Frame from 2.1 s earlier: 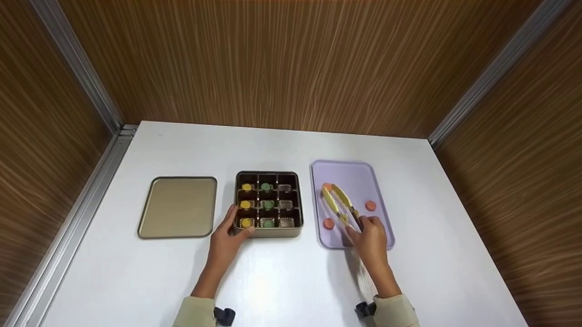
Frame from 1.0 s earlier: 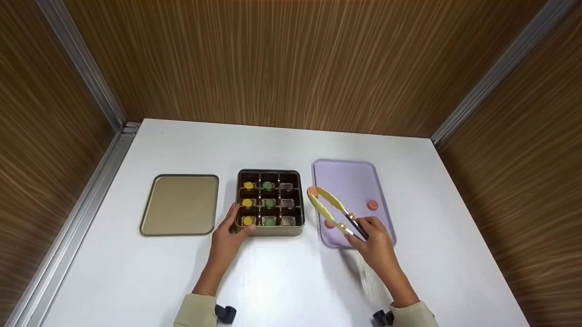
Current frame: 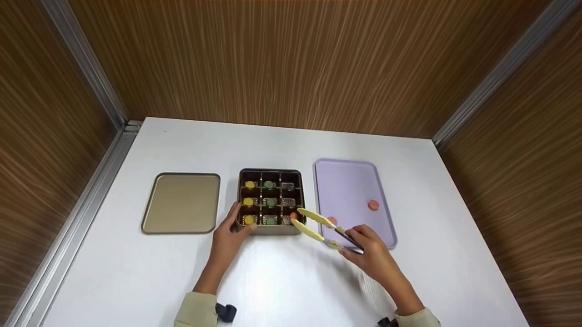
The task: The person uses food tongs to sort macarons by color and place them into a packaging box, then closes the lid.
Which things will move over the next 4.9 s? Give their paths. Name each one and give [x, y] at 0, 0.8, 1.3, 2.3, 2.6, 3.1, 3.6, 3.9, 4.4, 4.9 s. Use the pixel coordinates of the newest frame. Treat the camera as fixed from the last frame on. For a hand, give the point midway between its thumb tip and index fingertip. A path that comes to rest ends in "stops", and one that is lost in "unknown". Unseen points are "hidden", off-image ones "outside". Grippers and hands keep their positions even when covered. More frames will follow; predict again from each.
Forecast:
yellow food tongs: [327, 231] [339, 229] [350, 232] [358, 238] [357, 239] [356, 238] [359, 238] [358, 237] [359, 237] [355, 229]
right hand: [347, 241] [358, 240] [368, 243] [377, 249] [376, 249] [375, 248] [377, 249] [378, 249] [378, 247] [374, 241]

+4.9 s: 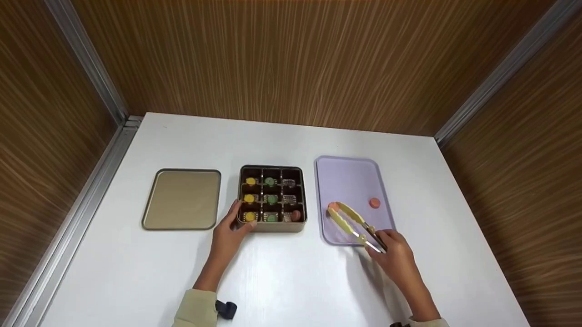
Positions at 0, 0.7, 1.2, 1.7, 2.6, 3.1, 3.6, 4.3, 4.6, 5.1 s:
yellow food tongs: [356, 226] [342, 214] [326, 210] [320, 209] [338, 209] [369, 216] [387, 224] stops
pink macaron: [333, 207] [316, 194] [300, 190] [294, 191] [289, 199] stops
right hand: [376, 239] [359, 226] [344, 221] [338, 219] [354, 221] [384, 231] [400, 239] stops

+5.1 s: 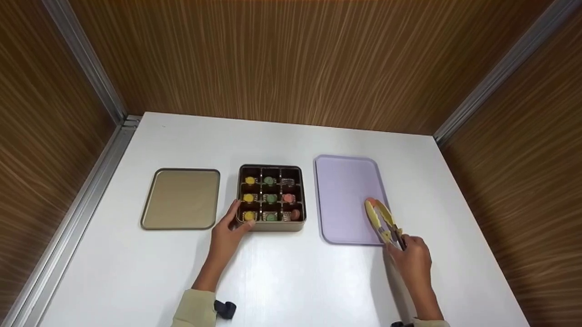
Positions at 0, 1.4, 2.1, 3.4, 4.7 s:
yellow food tongs: [385, 223] [361, 208] [325, 198] [313, 195] [362, 197]
pink macaron: [371, 202] [342, 185] [306, 176] [287, 181] [287, 181]
right hand: [399, 238] [376, 223] [341, 212] [329, 208] [374, 210]

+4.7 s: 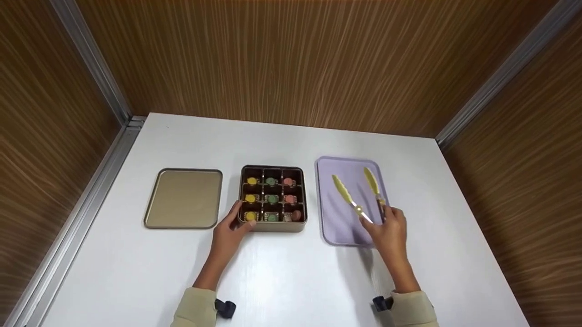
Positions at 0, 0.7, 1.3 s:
yellow food tongs: [363, 198] [411, 203] [419, 208]
right hand: [375, 211] [418, 218] [427, 221]

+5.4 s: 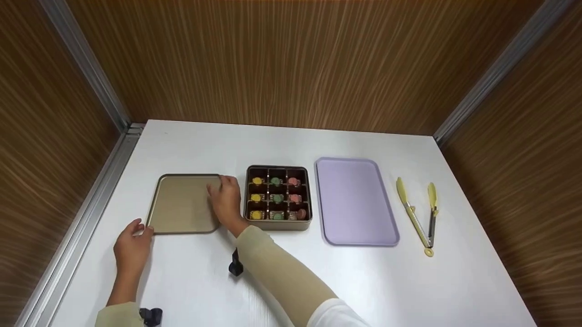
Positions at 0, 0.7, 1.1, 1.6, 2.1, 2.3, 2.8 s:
square gold tin lid: [185, 203] [185, 203] [186, 205] [185, 207] [183, 207] [180, 207] [197, 200]
left hand: [151, 221] [152, 223] [156, 226] [154, 228] [149, 229] [146, 231] [164, 226]
right hand: [219, 178] [225, 183] [228, 184] [227, 183] [225, 183] [223, 181] [240, 170]

